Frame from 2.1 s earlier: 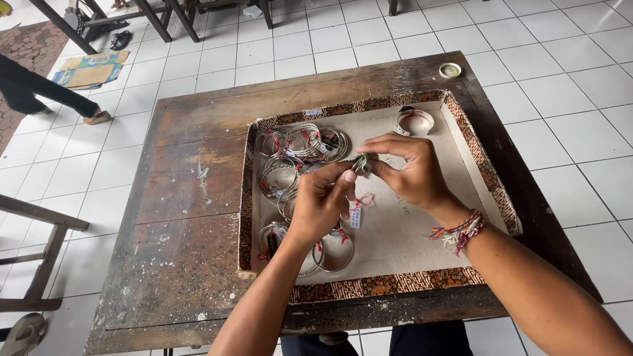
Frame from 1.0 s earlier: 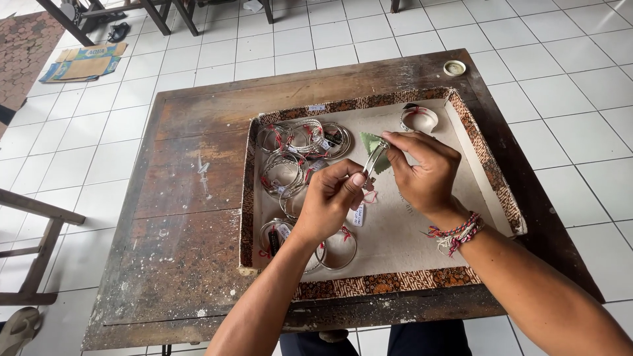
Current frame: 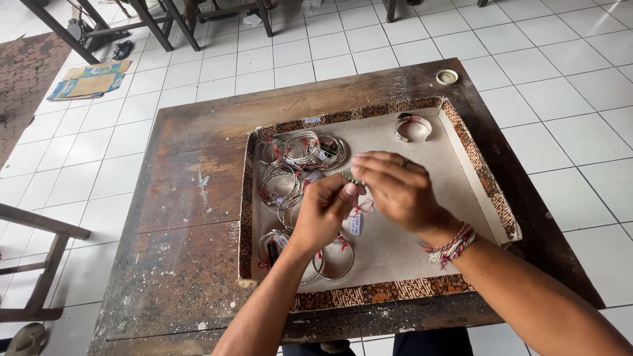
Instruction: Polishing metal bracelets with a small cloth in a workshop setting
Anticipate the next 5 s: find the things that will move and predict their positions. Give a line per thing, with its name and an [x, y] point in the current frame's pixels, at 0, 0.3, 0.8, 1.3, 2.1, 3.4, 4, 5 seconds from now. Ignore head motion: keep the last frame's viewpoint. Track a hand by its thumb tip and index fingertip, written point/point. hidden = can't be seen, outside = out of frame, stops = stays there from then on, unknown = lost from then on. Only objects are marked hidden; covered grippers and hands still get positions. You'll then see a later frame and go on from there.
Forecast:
silver double-band bracelet: [355, 181] [347, 179] [349, 165] [359, 181] [359, 182] [356, 178] [347, 170] [358, 174]
small green polishing cloth: [351, 176] [347, 175] [359, 175] [366, 194] [364, 194] [367, 190] stops
left hand: [353, 185]/[359, 200] [352, 186]/[360, 200] [327, 167]/[342, 178] [351, 177]/[357, 185] [347, 180]/[349, 191] [348, 174]/[353, 182] [329, 165]/[345, 164] [346, 176]/[352, 177]
right hand: [359, 171]/[352, 174] [356, 175]/[349, 177] [375, 163]/[363, 166] [368, 179]/[366, 190] [368, 178]/[362, 185] [365, 180]/[365, 190] [368, 175]/[368, 190] [371, 179]/[372, 188]

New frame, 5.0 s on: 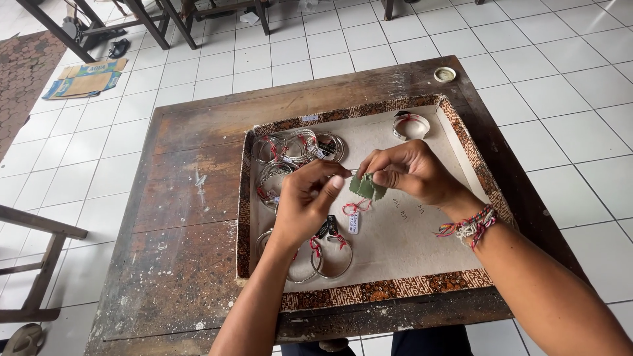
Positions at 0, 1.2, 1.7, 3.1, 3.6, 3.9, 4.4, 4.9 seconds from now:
silver double-band bracelet: [356, 173] [346, 179] [347, 177] [348, 178] [343, 168] [352, 180] [368, 183] [369, 185]
small green polishing cloth: [367, 187] [358, 194] [360, 192] [365, 185] [364, 173] [358, 167] [361, 166] [362, 163]
left hand: [344, 176]/[351, 176] [349, 186]/[346, 200] [342, 182]/[342, 194] [341, 179]/[343, 174] [334, 173]/[333, 170] [360, 194]/[355, 195] [377, 210]/[375, 211] [380, 207]/[375, 212]
right hand: [369, 179]/[370, 187] [360, 198]/[362, 197] [367, 187]/[367, 192] [364, 180]/[363, 181] [369, 167]/[366, 166] [361, 165]/[360, 157] [370, 156]/[368, 153] [369, 154]/[367, 152]

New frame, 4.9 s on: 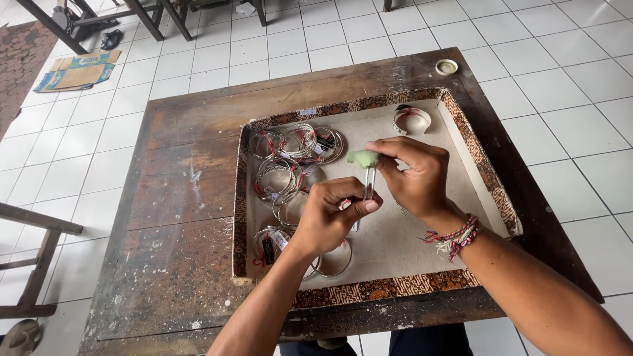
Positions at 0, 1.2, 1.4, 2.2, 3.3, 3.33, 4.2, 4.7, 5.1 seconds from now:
silver double-band bracelet: [370, 181] [359, 172] [362, 174] [360, 180] [353, 179] [354, 180] [362, 178] [364, 184] [367, 176]
small green polishing cloth: [363, 158] [360, 152] [359, 165] [356, 163] [353, 168] [355, 172] [358, 162] stops
left hand: [380, 203]/[376, 208] [367, 192]/[368, 194] [371, 196]/[370, 199] [370, 194]/[367, 204] [363, 186]/[366, 194] [363, 187]/[366, 196] [369, 192]/[371, 201] [373, 198]/[373, 207] [369, 197]/[376, 194]
right hand: [370, 149]/[368, 146] [375, 150]/[367, 143] [368, 153]/[366, 148] [363, 158]/[356, 156] [365, 163]/[353, 168] [365, 163]/[354, 169] [370, 156]/[362, 156] [367, 159]/[365, 161] [372, 155]/[369, 155]

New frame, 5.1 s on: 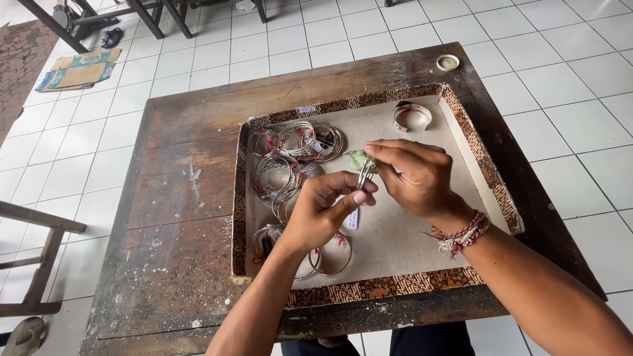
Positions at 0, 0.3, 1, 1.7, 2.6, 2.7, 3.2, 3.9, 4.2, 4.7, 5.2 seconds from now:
silver double-band bracelet: [365, 174] [356, 180] [356, 185] [368, 169] [360, 168] [357, 179] [374, 171] [373, 171] [373, 166] [369, 171] [361, 177]
small green polishing cloth: [359, 160] [353, 168] [341, 163] [354, 161] [365, 148] [352, 158] [362, 157] [364, 156] [363, 157] [365, 155] [357, 158]
left hand: [368, 195]/[375, 191] [362, 185]/[365, 199] [362, 190]/[360, 204] [374, 198]/[381, 198] [358, 182]/[362, 185] [362, 184]/[364, 192] [377, 194]/[379, 197] [374, 194]/[379, 196] [372, 192]/[377, 193] [371, 190]/[377, 196] [366, 187]/[370, 196]
right hand: [370, 152]/[368, 153] [362, 167]/[354, 170] [358, 173]/[348, 174] [361, 157]/[358, 151] [376, 145]/[367, 142] [362, 159]/[353, 161] [371, 148]/[366, 139] [377, 150]/[370, 140] [369, 149]/[368, 141] [376, 144]/[368, 144] [367, 154]/[360, 154]

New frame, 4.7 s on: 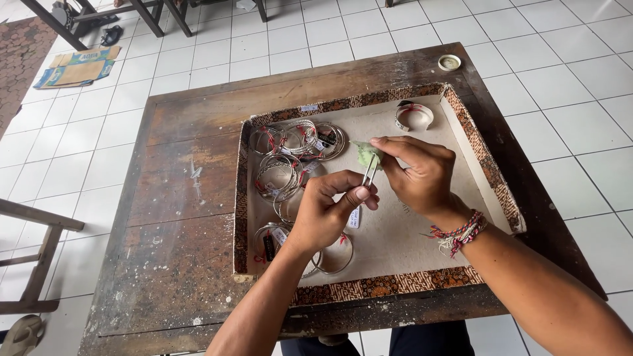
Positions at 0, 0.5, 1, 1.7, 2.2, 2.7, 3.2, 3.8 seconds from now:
silver double-band bracelet: [371, 170] [363, 176] [353, 174] [356, 174] [369, 166] [364, 183] [378, 165] [363, 178]
small green polishing cloth: [367, 154] [359, 157] [358, 167] [363, 168] [368, 158] [361, 171] [367, 154] [362, 158]
left hand: [373, 189]/[378, 195] [367, 186]/[371, 195] [350, 173]/[354, 187] [353, 175]/[356, 193] [365, 184]/[370, 194] [369, 183]/[371, 198] [374, 190]/[381, 194] [364, 171]/[375, 182]
right hand: [378, 143]/[370, 143] [369, 153]/[362, 153] [365, 158]/[358, 160] [366, 159]/[362, 160] [370, 149]/[369, 140] [367, 157]/[358, 160] [373, 146]/[370, 139] [372, 153]/[364, 151]

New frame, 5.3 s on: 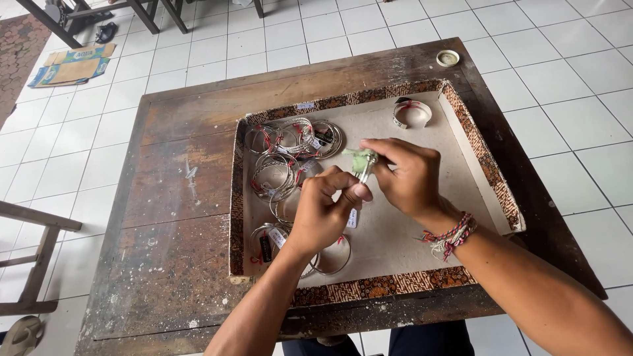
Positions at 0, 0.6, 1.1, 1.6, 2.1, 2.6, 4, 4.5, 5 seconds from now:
silver double-band bracelet: [365, 170] [369, 167] [363, 167] [369, 170] [359, 181] [363, 182] [365, 173] [370, 166] [370, 156]
small green polishing cloth: [361, 160] [356, 156] [363, 161] [357, 162] [351, 166] [354, 166] [359, 162] [357, 157] [376, 138]
left hand: [369, 186]/[366, 202] [374, 189]/[368, 203] [364, 182]/[365, 201] [372, 187]/[370, 204] [363, 180]/[365, 203] [368, 186]/[370, 204] [370, 189]/[368, 206] [370, 188]/[364, 200] [339, 164]/[346, 166]
right hand: [372, 152]/[360, 143] [361, 155]/[359, 146] [368, 157]/[357, 145] [363, 159]/[355, 150] [362, 161]/[353, 158] [365, 161]/[355, 148] [366, 157]/[355, 145] [360, 158]/[357, 148] [383, 132]/[373, 130]

